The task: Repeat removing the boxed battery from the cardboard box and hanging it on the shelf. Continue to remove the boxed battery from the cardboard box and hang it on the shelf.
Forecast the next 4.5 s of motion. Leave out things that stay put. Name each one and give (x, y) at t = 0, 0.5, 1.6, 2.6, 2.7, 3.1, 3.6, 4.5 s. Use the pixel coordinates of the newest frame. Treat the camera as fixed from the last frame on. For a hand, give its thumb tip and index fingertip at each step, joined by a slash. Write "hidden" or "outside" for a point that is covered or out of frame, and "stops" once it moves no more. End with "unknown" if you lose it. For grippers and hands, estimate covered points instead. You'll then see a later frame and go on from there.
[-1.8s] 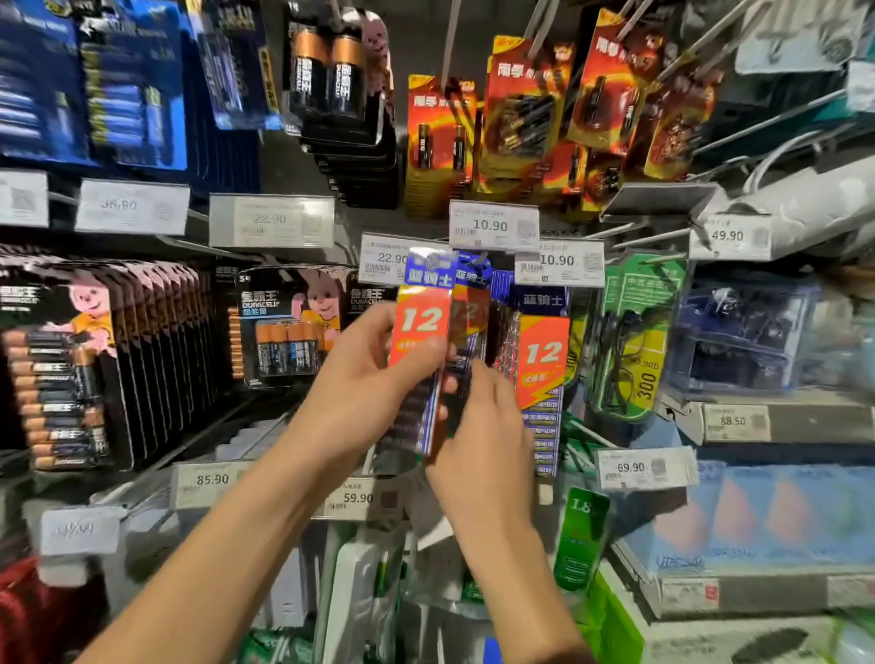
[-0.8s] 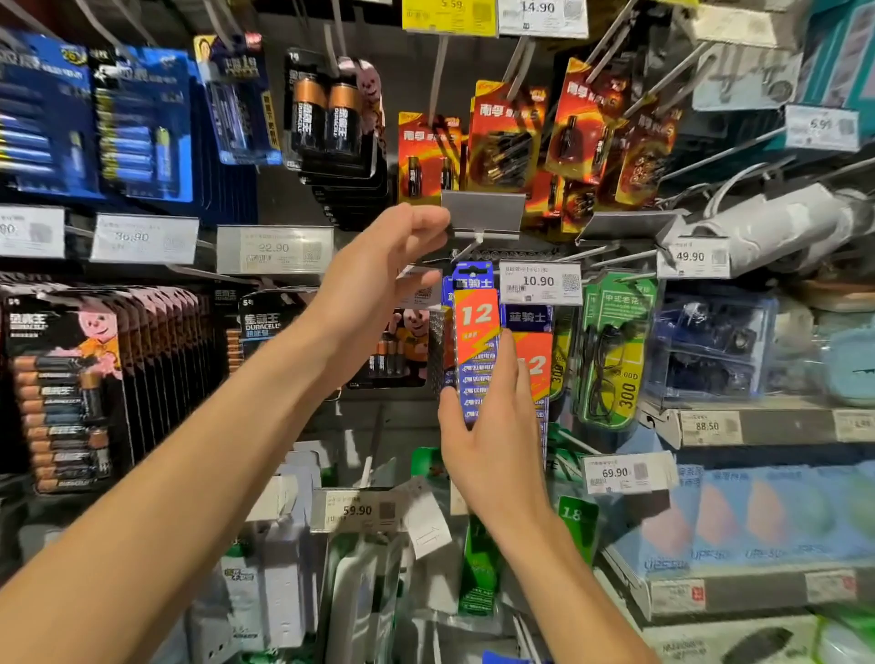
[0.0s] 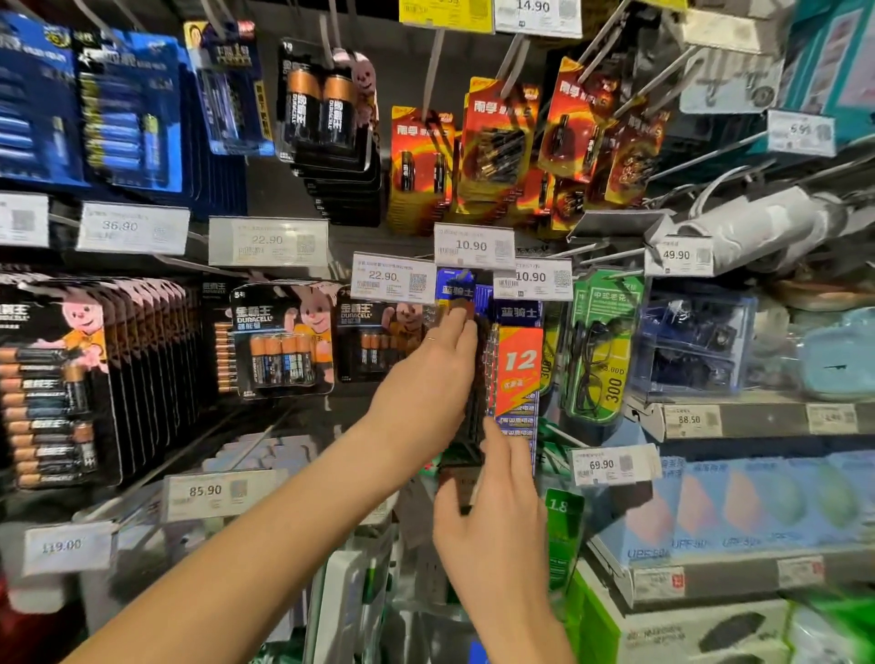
left hand: (446, 388)/(472, 314) (453, 409)/(459, 330) unknown
right hand: (446, 467)/(485, 403) (469, 572)/(489, 514) outside outside outside outside outside unknown

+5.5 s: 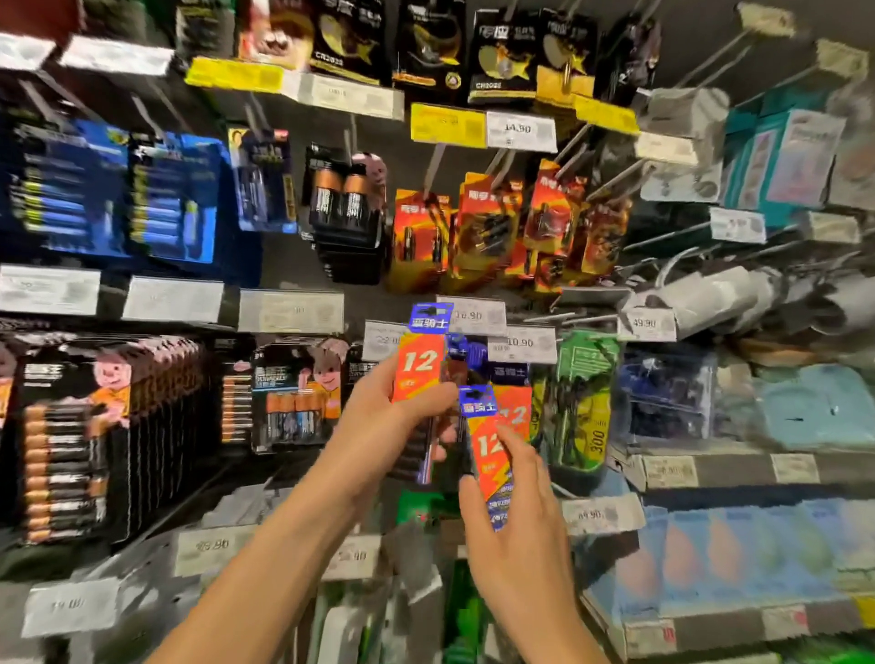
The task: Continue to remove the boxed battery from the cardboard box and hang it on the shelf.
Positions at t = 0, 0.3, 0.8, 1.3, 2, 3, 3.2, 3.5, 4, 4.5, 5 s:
blue and orange 12-pack of batteries: (488, 455) (475, 407) (465, 378) (461, 387) (454, 394) hidden hidden hidden hidden hidden hidden
blue and orange 12-pack of batteries: (420, 390) (429, 362) (411, 338) (410, 344) (406, 413) (465, 422) (464, 399) (462, 396) (456, 409) (456, 401) (456, 401)
white 10.90 price tag in hinged holder: (473, 316) (473, 316) (477, 302) (472, 313) (472, 318) (480, 295) (479, 288) (479, 296) (471, 316) stops
left hand: (458, 389)/(453, 369) (462, 349)/(463, 338) (452, 326)/(453, 308) (446, 338)/(444, 323) (445, 409)/(434, 396) (446, 341)/(456, 300) (440, 328)/(452, 285) (426, 353)/(446, 303) (430, 386)/(448, 333) (427, 471)/(447, 422) outside
right hand: (466, 473)/(494, 417) (456, 443)/(471, 377) (443, 419)/(466, 346) (445, 421)/(469, 357) (423, 500)/(456, 423) (449, 472)/(483, 401) (444, 443)/(483, 374) (440, 436)/(482, 371) (435, 435)/(479, 381) (435, 525)/(470, 450) outside

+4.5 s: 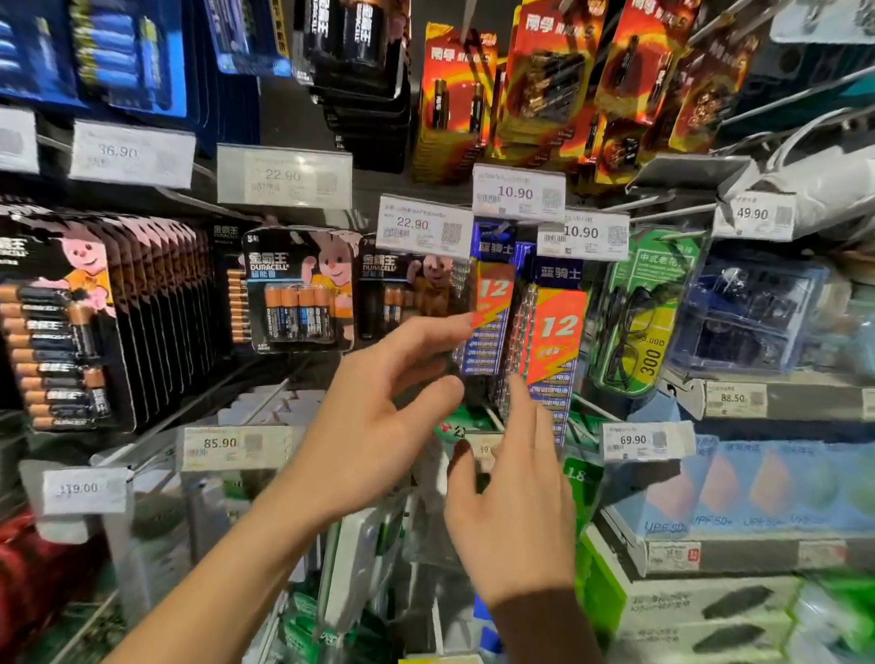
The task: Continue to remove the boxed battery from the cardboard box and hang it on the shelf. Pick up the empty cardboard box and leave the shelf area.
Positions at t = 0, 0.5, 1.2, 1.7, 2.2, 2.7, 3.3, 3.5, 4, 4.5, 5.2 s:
left hand: (453, 385)/(481, 327) outside unknown
right hand: (459, 445)/(507, 364) outside unknown

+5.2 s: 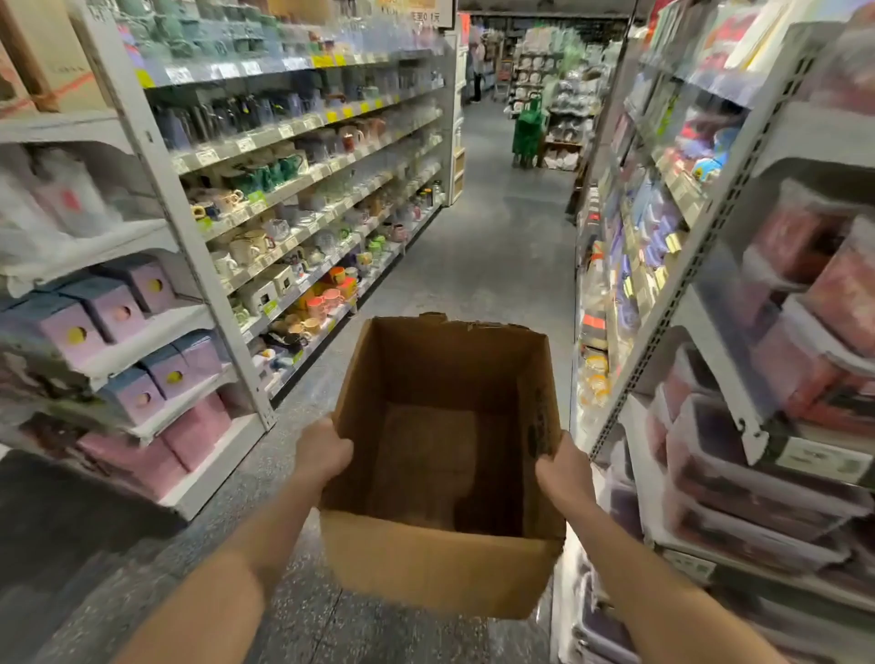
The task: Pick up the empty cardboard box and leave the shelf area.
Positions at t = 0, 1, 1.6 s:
open brown cardboard box: (444, 463) (467, 383) (457, 409)
left hand: (343, 449)/(346, 433) (418, 371)/(412, 368) (418, 404)/(413, 403)
right hand: (547, 464)/(546, 445) (514, 394)/(523, 391) (492, 425)/(499, 424)

